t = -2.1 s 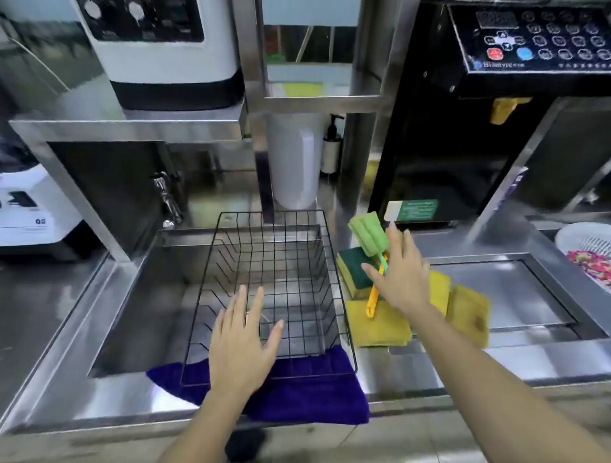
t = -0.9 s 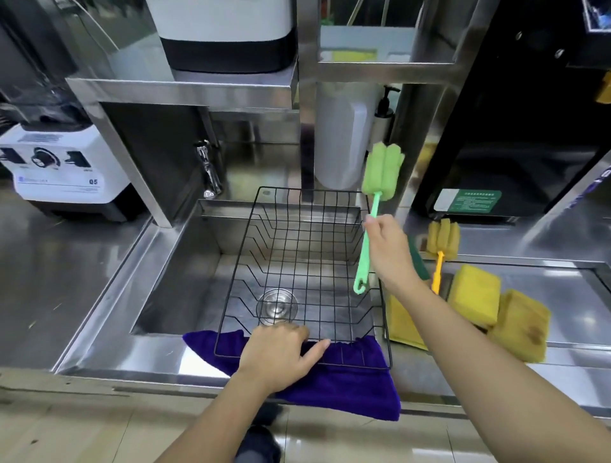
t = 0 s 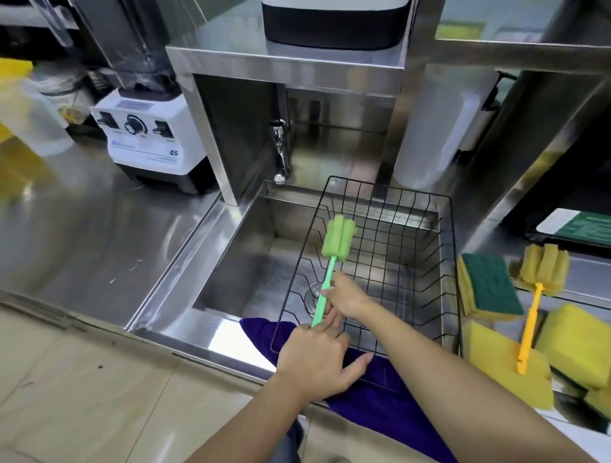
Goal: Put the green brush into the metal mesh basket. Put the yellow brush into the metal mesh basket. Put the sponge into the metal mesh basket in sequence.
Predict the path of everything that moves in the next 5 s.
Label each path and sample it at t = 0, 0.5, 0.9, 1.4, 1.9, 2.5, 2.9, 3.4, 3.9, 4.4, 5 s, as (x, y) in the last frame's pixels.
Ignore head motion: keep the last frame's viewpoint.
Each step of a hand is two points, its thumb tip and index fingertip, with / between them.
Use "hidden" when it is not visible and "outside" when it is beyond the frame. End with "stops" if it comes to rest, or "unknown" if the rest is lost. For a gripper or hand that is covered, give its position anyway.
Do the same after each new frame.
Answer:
yellow sponge-head brush: (536, 300) (536, 300) (536, 300) (584, 289) (413, 248) (367, 271) (366, 272) (363, 277) stops
yellow and green sponge: (508, 364) (508, 364) (508, 364) (508, 364) (508, 364) (508, 364) (508, 364) (508, 364) (508, 364) (522, 357) (391, 316)
left hand: (369, 354)/(334, 357) (371, 355)/(340, 356) (413, 372)/(381, 354) (413, 371)/(376, 365) (378, 354)/(345, 351) (376, 356)/(345, 349) (375, 352)/(346, 347) (374, 350)/(351, 339) (436, 378)/(403, 367) (438, 380)/(404, 371) (403, 360)/(377, 361)
right hand: (322, 291)/(324, 285) (362, 263)/(362, 272) (515, 269)/(521, 267) (550, 280)/(544, 294) (396, 248)/(398, 259) (346, 279)/(358, 275) (358, 284)/(360, 277) (356, 282)/(357, 269) (456, 303)/(469, 300) (497, 365)/(498, 327) (405, 318)/(397, 291)

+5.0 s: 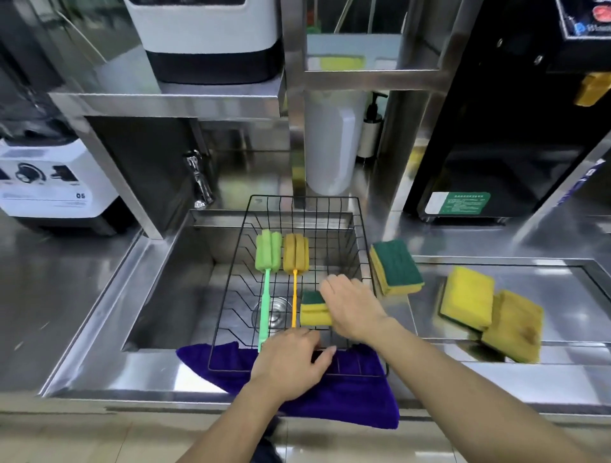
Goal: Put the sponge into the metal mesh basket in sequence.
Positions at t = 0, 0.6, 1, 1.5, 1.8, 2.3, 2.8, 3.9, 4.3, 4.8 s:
yellow and green sponge: (320, 309) (329, 330) stops
yellow and green sponge: (396, 266) (396, 266) (396, 266) (393, 266) (396, 233) (316, 285) (329, 292) stops
yellow and dark green sponge: (468, 298) (468, 298) (468, 298) (468, 298) (468, 298) (468, 298) (468, 298) (468, 298) (469, 292) (433, 248)
left hand: (334, 345)/(314, 354) (332, 343)/(316, 350) (345, 350)/(332, 338) (346, 350)/(331, 336) (346, 350)/(331, 337) (341, 349)/(322, 338) (345, 350)/(326, 339) (359, 351)/(340, 345) (384, 353)/(358, 356) (382, 350)/(361, 346)
right hand: (335, 309)/(324, 287) (327, 341)/(326, 323) (321, 299)/(319, 288) (382, 254)/(400, 265) (389, 222)/(410, 229) (308, 283)/(316, 267) (323, 281)/(323, 279) (434, 263)/(449, 257) (450, 315)/(474, 285) (442, 227)/(462, 210)

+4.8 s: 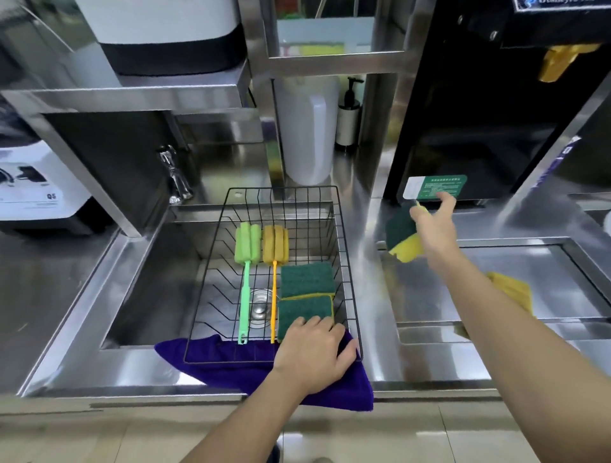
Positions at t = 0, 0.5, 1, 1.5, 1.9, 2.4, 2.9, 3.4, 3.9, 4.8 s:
yellow and dark green sponge: (406, 233) (322, 230) (305, 245) (303, 243) (305, 250) stops
stained yellow and green sponge: (509, 294) (509, 294) (509, 294) (509, 294) (509, 294) (509, 294) (509, 294) (500, 285) (393, 215) (292, 209)
left hand: (355, 336)/(337, 333) (307, 319)/(295, 336) (305, 318)/(295, 330) (306, 318)/(295, 332) (304, 317)/(293, 332) (307, 321)/(294, 332) (371, 331)/(347, 326) (369, 331)/(349, 326) (326, 309)/(307, 307) (324, 320)/(305, 325)
right hand: (415, 211)/(436, 194) (330, 220)/(326, 212) (311, 235)/(302, 231) (316, 230)/(311, 231) (321, 232)/(313, 232) (331, 225)/(332, 222) (462, 266)/(493, 250) (475, 299)/(518, 285) (401, 210)/(409, 203) (303, 182)/(308, 188)

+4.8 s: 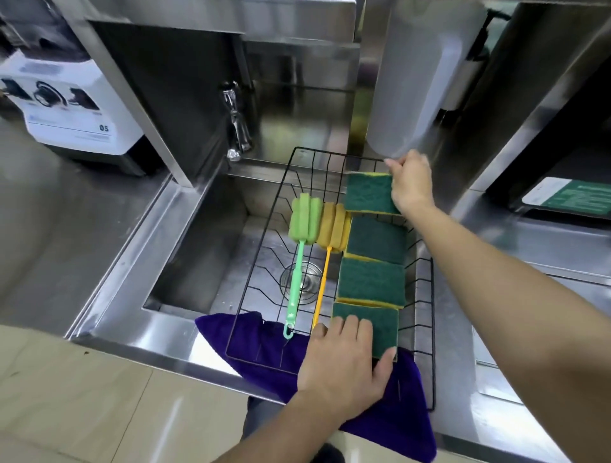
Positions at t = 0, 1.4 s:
stained yellow and green sponge: (371, 193) (378, 210)
right hand: (389, 156)/(393, 165) (388, 223)/(380, 197)

